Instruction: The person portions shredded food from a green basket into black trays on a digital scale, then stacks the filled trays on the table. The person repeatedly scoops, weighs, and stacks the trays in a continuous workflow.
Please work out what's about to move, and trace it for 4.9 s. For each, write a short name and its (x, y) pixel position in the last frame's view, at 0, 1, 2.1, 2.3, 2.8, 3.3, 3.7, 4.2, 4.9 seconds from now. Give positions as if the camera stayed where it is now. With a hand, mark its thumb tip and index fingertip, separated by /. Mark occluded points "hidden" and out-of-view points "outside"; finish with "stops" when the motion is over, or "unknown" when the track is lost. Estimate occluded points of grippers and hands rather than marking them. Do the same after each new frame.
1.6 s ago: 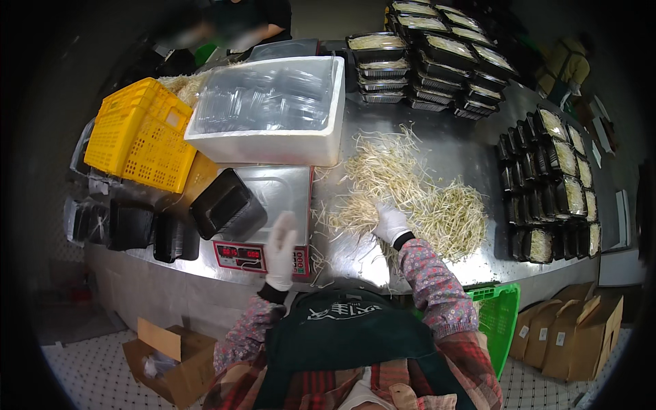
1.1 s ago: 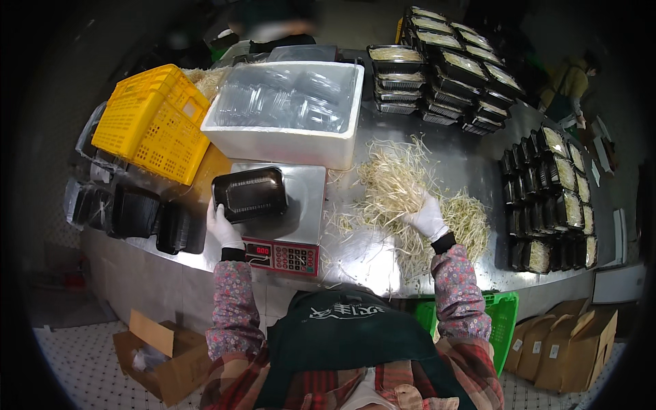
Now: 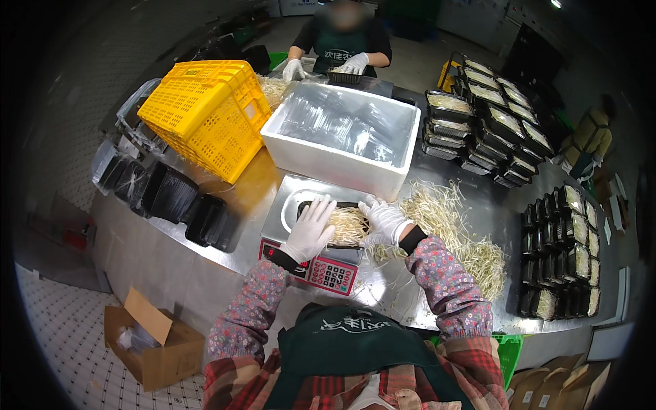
left hand: (330, 228)/(332, 205) (318, 246)/(288, 204) (322, 239)/(311, 201) (317, 240)/(306, 210) (332, 225)/(333, 210) (397, 275)/(403, 255) (406, 261)/(402, 222) (406, 259)/(395, 214) (405, 253)/(407, 239)
right hand: (366, 242)/(362, 206) (351, 212)/(345, 203) (363, 212)/(361, 208) (347, 225)/(343, 217) (322, 229)/(337, 208) (440, 202)/(465, 199) (419, 223)/(412, 204) (443, 237)/(454, 218) (435, 256)/(437, 240)

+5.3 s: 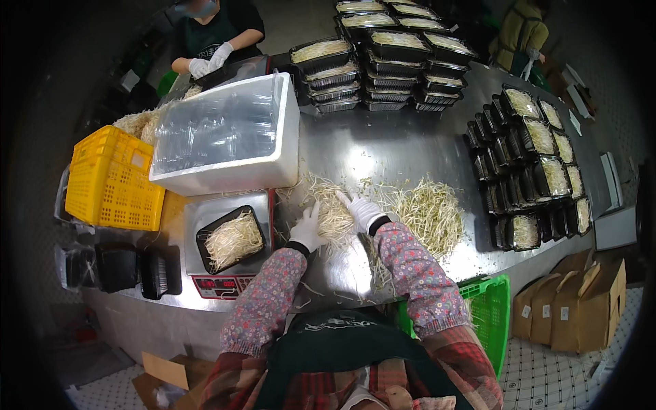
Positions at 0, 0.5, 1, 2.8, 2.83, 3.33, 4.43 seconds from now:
small bunch of bean sprouts: (334, 214) (344, 213) (345, 245) (332, 236) (331, 237) (319, 211) (245, 233)
left hand: (326, 239)/(317, 205) (329, 269)/(335, 253) (333, 263)/(331, 221) (246, 272)/(237, 254) (241, 267)/(231, 248) (212, 243)/(207, 223) (236, 239)/(229, 222)
right hand: (355, 221)/(340, 196) (355, 225)/(353, 206) (361, 266)/(360, 223) (345, 248)/(343, 219) (344, 248)/(342, 219) (324, 232)/(320, 201) (265, 223)/(266, 220)

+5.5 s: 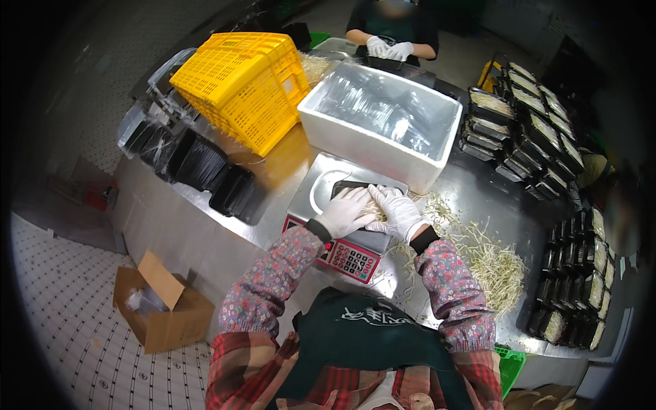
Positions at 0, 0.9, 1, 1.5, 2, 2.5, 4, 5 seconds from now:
black plastic tray: (367, 206) (366, 206) (368, 205) (366, 206) (370, 206) (367, 203) (355, 200) (348, 199)
clear plastic lid: hidden hidden hidden hidden hidden hidden (388, 127) (359, 161)
left hand: (372, 217)/(372, 190) (367, 225)/(363, 186) (364, 227)/(361, 184) (378, 225)/(376, 191) (361, 224)/(364, 186) (373, 211)/(372, 193) (367, 212)/(369, 191) (312, 164)/(314, 140)
right hand: (369, 226)/(373, 186) (426, 214)/(424, 212) (435, 224)/(435, 220) (390, 215)/(396, 212) (435, 229)/(441, 228) (357, 216)/(378, 189) (408, 131)/(415, 129) (396, 200)/(399, 157)

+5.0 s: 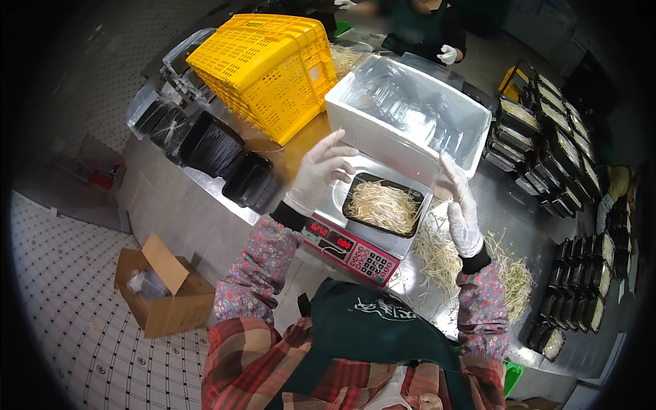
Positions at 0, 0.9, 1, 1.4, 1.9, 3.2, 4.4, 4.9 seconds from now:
black plastic tray: (383, 204) (382, 210) (382, 210) (383, 210) (421, 215) (563, 342) stops
black plastic tray: hidden hidden hidden hidden hidden (272, 180) (251, 188) (355, 184)
clear plastic lid: (395, 164) (383, 208) (382, 208) (383, 209) (422, 214) (566, 342) stops
left hand: (345, 162)/(347, 136) (355, 186)/(358, 188) (355, 185)/(358, 184) (348, 214)/(344, 211) (408, 229)/(405, 217) (263, 160)/(230, 149) (248, 194)/(247, 191) (343, 211)/(349, 201)
right hand: (433, 211)/(439, 166) (414, 199)/(413, 200) (413, 197)/(413, 199) (411, 225)/(418, 224) (433, 252)/(439, 255) (539, 352)/(537, 351) (435, 240)/(443, 223) (433, 256)/(435, 247)

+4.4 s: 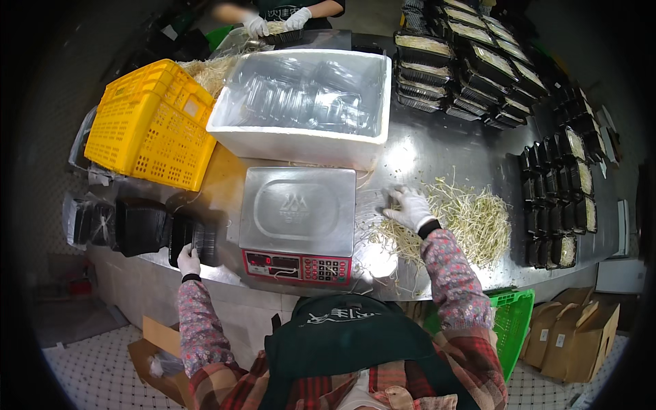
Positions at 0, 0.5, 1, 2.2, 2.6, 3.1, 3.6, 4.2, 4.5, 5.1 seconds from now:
black plastic tray: (193, 240) (274, 202) (289, 200) (289, 200) (289, 200) (341, 212) (302, 210) (305, 211) (305, 211) (297, 209)
small bunch of bean sprouts: hidden hidden (411, 225) (403, 249) (393, 234) (401, 205) (306, 214) stops
left hand: (194, 247)/(192, 243) (276, 232)/(276, 221) (384, 258)/(410, 225) (382, 265)/(386, 246) (266, 216)/(240, 202) (302, 221)/(302, 198) (270, 230)/(265, 221) (287, 242)/(289, 230) (320, 263)/(327, 251) (267, 221)/(244, 204)
right hand: (385, 213)/(387, 192) (390, 229)/(389, 219) (419, 258)/(430, 212) (419, 259)/(436, 227) (403, 246)/(407, 230) (412, 224)/(409, 203) (402, 190)/(402, 173) (438, 213)/(444, 198) (398, 215)/(409, 194) (369, 194)/(371, 171)

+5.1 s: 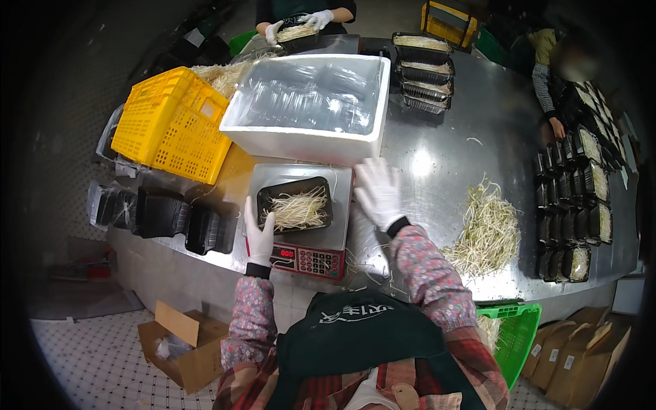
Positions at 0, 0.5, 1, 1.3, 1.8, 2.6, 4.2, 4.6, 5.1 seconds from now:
green plastic basket: (499, 338) (499, 338) (499, 338) (479, 371) (483, 352) stops
large bundle of bean sprouts: hidden hidden hidden (479, 358) (473, 341) (472, 328) (421, 194) (450, 183) (450, 183)
left hand: (269, 215)/(249, 199) (267, 214)/(260, 195) (324, 227)/(333, 206) (404, 310)/(420, 291) (458, 327)/(453, 318) (448, 307)/(422, 298) (394, 204)/(411, 202) (407, 255)/(402, 216) (409, 233)/(414, 205)
right hand: (367, 193)/(369, 170) (353, 268)/(353, 244) (508, 304)/(523, 296) (479, 406)/outside (488, 334)/(499, 336) (490, 317)/(487, 317) (413, 190)/(431, 168) (436, 248)/(460, 213) (430, 245)/(436, 215)

